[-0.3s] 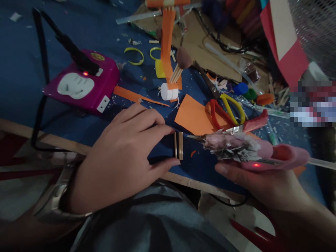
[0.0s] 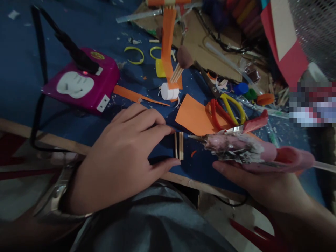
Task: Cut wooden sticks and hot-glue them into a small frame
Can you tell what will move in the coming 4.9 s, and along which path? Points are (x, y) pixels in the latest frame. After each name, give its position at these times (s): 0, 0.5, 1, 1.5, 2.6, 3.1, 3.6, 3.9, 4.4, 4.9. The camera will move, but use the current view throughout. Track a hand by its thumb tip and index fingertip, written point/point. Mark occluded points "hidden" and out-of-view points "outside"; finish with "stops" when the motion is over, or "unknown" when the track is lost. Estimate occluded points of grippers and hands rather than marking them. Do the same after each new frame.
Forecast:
pink hot glue gun: (255, 153) (253, 150) (254, 152) (244, 143) hidden hidden (271, 140) (258, 143) (258, 136) (241, 149)
left hand: (174, 151)/(172, 135) (174, 152)/(173, 136) (174, 151)/(172, 138) (174, 150)/(173, 135) (176, 151)/(176, 135) (176, 152)/(176, 134) (176, 152)/(174, 133) (178, 151)/(176, 131) (177, 152)/(175, 133) (178, 159)/(175, 140)
right hand: (209, 163)/(210, 143) (221, 162)/(216, 142) (212, 163)/(209, 144) (221, 157)/(217, 158) unknown

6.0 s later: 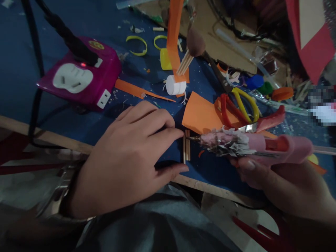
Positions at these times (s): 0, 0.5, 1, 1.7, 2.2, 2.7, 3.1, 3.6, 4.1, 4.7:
right hand: (230, 164)/(233, 162) (230, 158)/(218, 146) (229, 160)/(220, 142) (220, 163)/(217, 134) (230, 161)/(221, 138) (229, 162)/(219, 135) (227, 164)/(216, 139) (229, 165)/(219, 139) (227, 164)/(217, 140) (225, 166)/(217, 143)

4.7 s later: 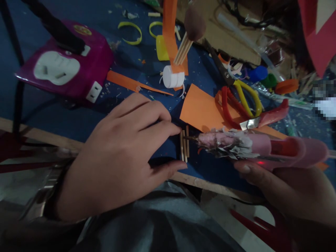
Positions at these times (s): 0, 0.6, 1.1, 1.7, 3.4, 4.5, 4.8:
pink hot glue gun: (260, 148) (261, 151) (262, 152) (263, 155) (267, 161) (288, 156) (297, 164)
short wooden stick: (182, 146) (182, 145) (181, 144) (181, 143) (181, 136) (186, 148) (188, 153)
left hand: (186, 154)/(179, 136) (184, 152)/(178, 135) (183, 150)/(178, 132) (185, 150)/(177, 131) (174, 141)/(173, 120) (187, 163)/(181, 127) (182, 171)/(187, 133)
right hand: (224, 163)/(216, 140) (225, 167)/(217, 141) (224, 171)/(212, 146) (228, 174)/(216, 151) (229, 180)/(221, 155) (266, 182)/(234, 152) (251, 192)/(236, 162)

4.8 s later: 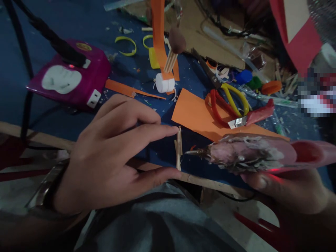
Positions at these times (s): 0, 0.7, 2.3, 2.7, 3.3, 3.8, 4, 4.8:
pink hot glue gun: (270, 155) (270, 169) (269, 163) (270, 160) (273, 157) (272, 156) (272, 156) (271, 160)
short wooden stick: (178, 150) (179, 149) (180, 158) (180, 160) (181, 165) stops
left hand: (175, 167)/(177, 132) (179, 169)/(174, 128) (180, 176)/(180, 136) (178, 181)/(180, 140) (179, 183)/(183, 146) (179, 184)/(182, 142) stops
right hand: (236, 183)/(222, 157) (225, 192)/(212, 171) (222, 184)/(214, 160) (224, 181)/(215, 158) (222, 175)/(218, 155) (219, 171)/(215, 152) (220, 173)/(217, 151) (222, 178)/(216, 158)

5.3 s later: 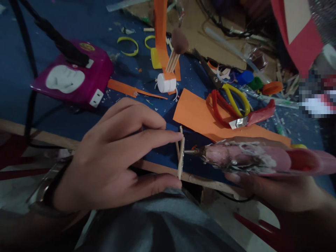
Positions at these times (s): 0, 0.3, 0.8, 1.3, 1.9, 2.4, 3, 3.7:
pink hot glue gun: (269, 159) (270, 158) (272, 155) (274, 154) (271, 158) (272, 160) (269, 163) (281, 153)
short wooden stick: (181, 158) (181, 161) (181, 164) (181, 161) (181, 158) (181, 154) (181, 157) (174, 154)
left hand: (183, 174)/(182, 138) (180, 183)/(181, 141) (180, 184)/(182, 141) (182, 181)/(181, 140) (184, 176)/(181, 137) (183, 173)/(179, 132) (181, 174)/(180, 136) (177, 162)/(171, 141)
right hand: (221, 179)/(215, 157) (222, 176)/(218, 155) (221, 176)/(217, 152) (222, 176)/(220, 153) (223, 177)/(216, 157) (223, 179)/(219, 159) (226, 181)/(214, 161) (228, 170)/(228, 146)

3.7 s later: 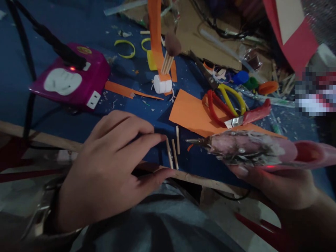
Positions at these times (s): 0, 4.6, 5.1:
pink hot glue gun: (272, 151) hidden (239, 151)
short wooden stick: (170, 153) (175, 158) (176, 155)
left hand: (172, 161)/(166, 141) (173, 163)/(171, 158) (172, 164)/(177, 151)

